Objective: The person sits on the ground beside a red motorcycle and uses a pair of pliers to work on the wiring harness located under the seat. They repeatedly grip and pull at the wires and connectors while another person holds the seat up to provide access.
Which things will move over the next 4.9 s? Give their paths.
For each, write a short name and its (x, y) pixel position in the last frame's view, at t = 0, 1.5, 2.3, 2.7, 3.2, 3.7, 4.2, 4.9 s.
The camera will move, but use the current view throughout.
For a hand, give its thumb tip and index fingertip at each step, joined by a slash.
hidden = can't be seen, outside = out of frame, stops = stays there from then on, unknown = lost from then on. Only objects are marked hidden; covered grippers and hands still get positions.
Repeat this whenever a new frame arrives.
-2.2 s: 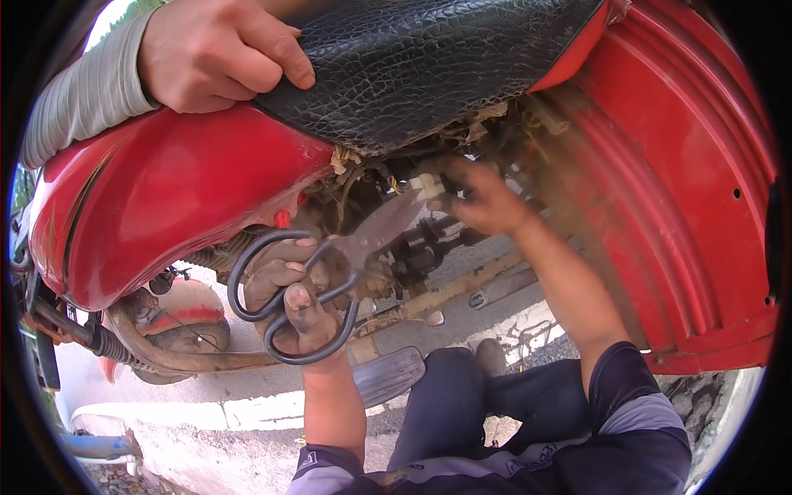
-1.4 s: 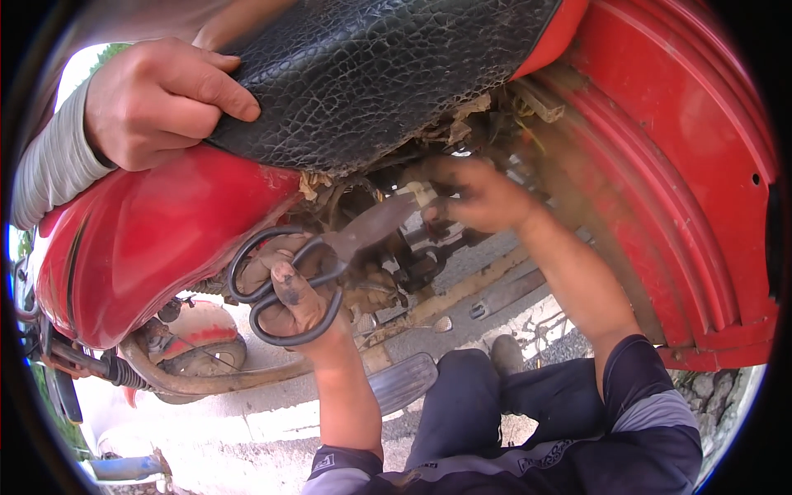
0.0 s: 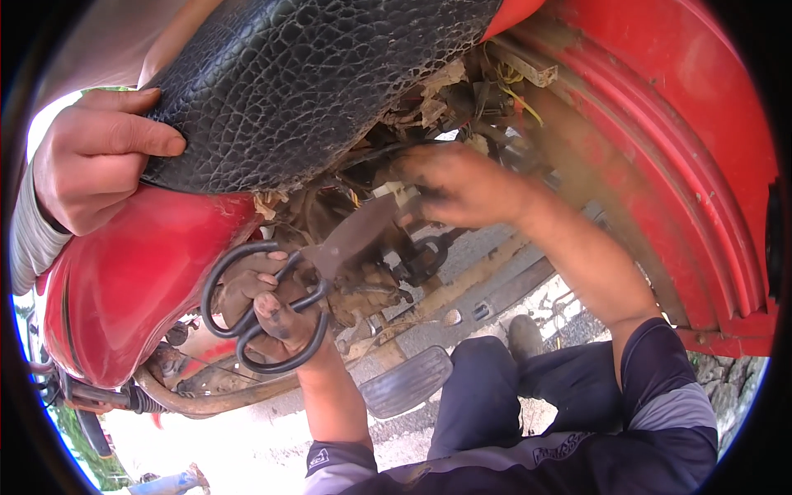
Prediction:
large black-handled scissors: (309, 267) (428, 253) (322, 351) (287, 302) (301, 263) (355, 290) (345, 281) (454, 264)
white plastic connector with wires: (396, 196) (387, 191) (409, 180) (404, 187) (398, 193) (391, 192) (385, 192) (384, 184)
left hand: (263, 297)/(260, 275) (439, 265)/(436, 258) (306, 392)/(306, 371) (245, 345)/(247, 309) (242, 288)/(254, 268) (367, 331)/(354, 262) (389, 309)/(343, 244) (465, 309)/(470, 294)
right hand: (411, 212)/(387, 182) (409, 206)/(403, 181) (414, 206)/(395, 163) (422, 206)/(386, 173) (407, 225)/(382, 183) (410, 226)/(385, 193) (409, 214)/(410, 181) (395, 208)/(404, 178)

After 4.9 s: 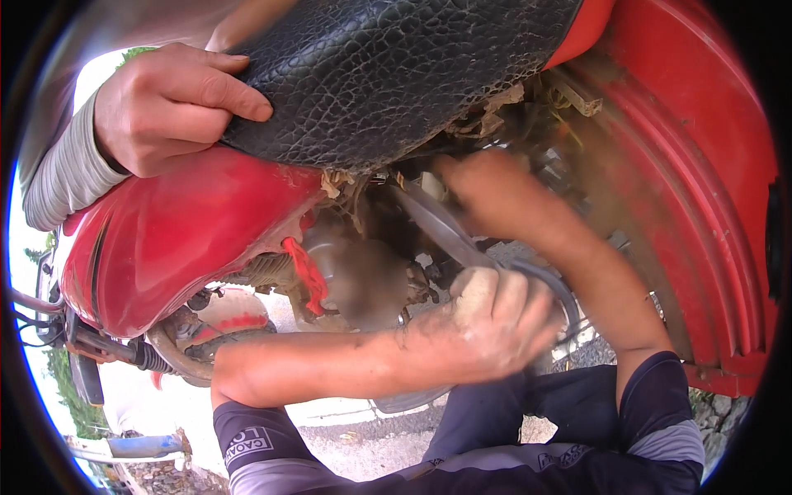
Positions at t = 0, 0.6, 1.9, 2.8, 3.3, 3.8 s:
large black-handled scissors: (489, 266) (409, 386) (427, 238) (455, 255) (461, 249) (455, 256)
white plastic connector with wires: (432, 184) (434, 192) (436, 191) (444, 184) stops
left hand: (493, 310)/(500, 295) (437, 378)/(430, 374) (427, 195)/(423, 196) (419, 187)/(446, 185) (435, 193)/(445, 197) (427, 194)/(446, 198)
right hand: (440, 209)/(451, 182) (433, 215)/(432, 183) (457, 225)/(451, 186) (449, 194)/(453, 215) (452, 200)/(469, 189) (451, 207)/(464, 183)

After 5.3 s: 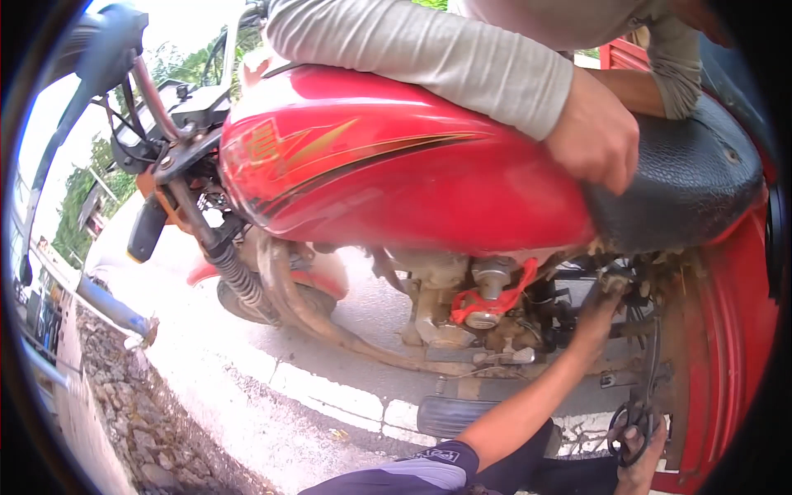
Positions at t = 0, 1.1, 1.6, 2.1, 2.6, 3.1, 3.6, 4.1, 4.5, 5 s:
large black-handled scissors: (643, 396) (658, 375) (671, 321) (672, 311) (670, 296) (666, 294) (667, 300) (662, 311) (653, 324) (656, 315)
white plastic connector with wires: (615, 282) (608, 280) (606, 282) (607, 279) (606, 276) (606, 275) (605, 276) (606, 270) (607, 261) (602, 262)
left hand: (616, 284)/(619, 278) (629, 278)/(623, 281) (626, 290)/(626, 285) (626, 291)/(625, 282) (625, 289)/(623, 274) (627, 283)/(623, 277) (626, 282)/(621, 283) (622, 273)/(622, 272) (618, 279)/(619, 267) (616, 274)/(609, 263)
right hand: (632, 429)/(640, 405) (649, 410)/(676, 382) (694, 345)/(696, 329) (697, 330)/(699, 317) (697, 317)/(698, 301) (689, 313)/(690, 300) (692, 307)/(694, 296) (677, 326)/(689, 315) (650, 342)/(668, 341) (660, 334)/(680, 331)

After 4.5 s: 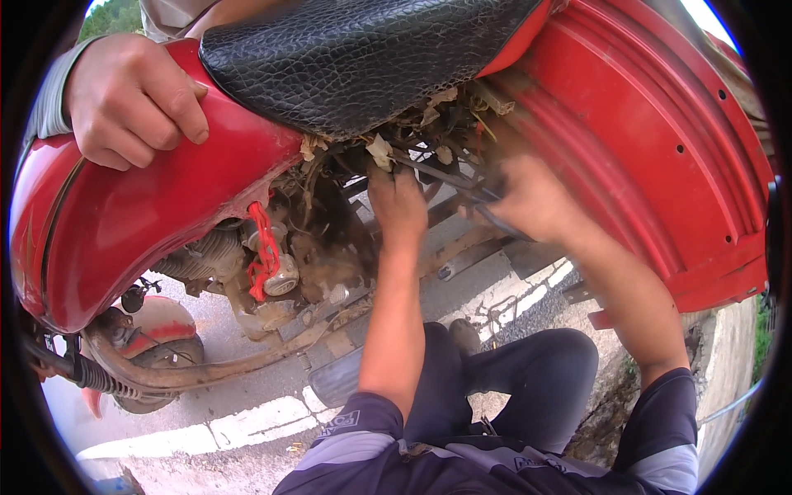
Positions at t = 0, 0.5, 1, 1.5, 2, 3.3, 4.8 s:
large black-handled scissors: (470, 188) (466, 177) (468, 202) (461, 195) (465, 184) (507, 255) (489, 299)
white plastic connector with wires: (380, 152) (379, 155) (382, 151) (373, 162) (370, 156) (381, 165) (374, 177)
left hand: (400, 164)/(398, 151) (400, 159)/(390, 152) (397, 162)/(385, 151) (398, 152)/(386, 148) (387, 143)/(392, 141) (361, 186)/(352, 158) (358, 192)/(357, 163)
right hand: (476, 208)/(503, 196) (483, 194)/(511, 179) (460, 219)/(486, 207) (475, 212)/(494, 193) (496, 192)/(498, 177) (519, 296)/(529, 267) (424, 185)/(393, 159)

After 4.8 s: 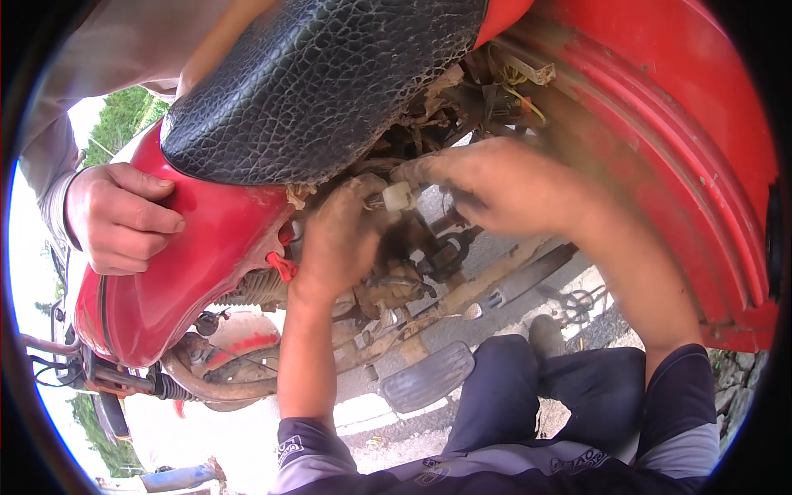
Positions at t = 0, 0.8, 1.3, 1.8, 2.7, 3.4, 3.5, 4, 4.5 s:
white plastic connector with wires: (398, 197) (389, 191) (397, 196) (396, 198) (393, 200) (404, 191) (404, 190) (407, 191) (406, 180)
left hand: (389, 212)/(380, 183) (379, 201)/(365, 181) (381, 205)/(375, 185) (380, 200)/(378, 191) (383, 198)/(380, 187) (389, 214)/(381, 171) (386, 214)/(383, 171) (392, 213)/(390, 172) (410, 200)/(388, 173)
right hand: (461, 194)/(417, 170) (434, 168)/(419, 153) (427, 157)/(416, 144) (442, 145)/(428, 132) (444, 206)/(413, 175) (422, 208)/(422, 171) (417, 205)/(424, 170) (422, 193)/(428, 179) (412, 193)/(413, 174)

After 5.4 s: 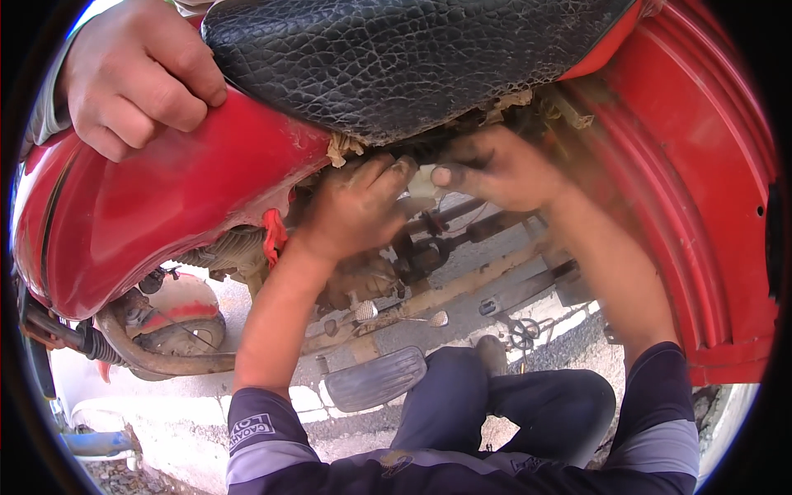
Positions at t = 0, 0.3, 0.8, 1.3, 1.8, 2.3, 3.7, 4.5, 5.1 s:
left hand: (417, 202)/(410, 161) (417, 200)/(413, 161) (406, 207)/(413, 167) (391, 201)/(407, 172) (392, 195)/(404, 160) (398, 189)/(408, 164) (416, 185)/(408, 164) (400, 195)/(391, 171) (400, 191)/(391, 172)
right hand: (432, 179)/(439, 181) (430, 182)/(438, 185) (461, 198)/(445, 170) (459, 187)/(457, 174) (455, 183)/(445, 163) (455, 185)/(440, 154) (466, 169)/(468, 144) (462, 185)/(460, 156) (459, 182)/(457, 168)

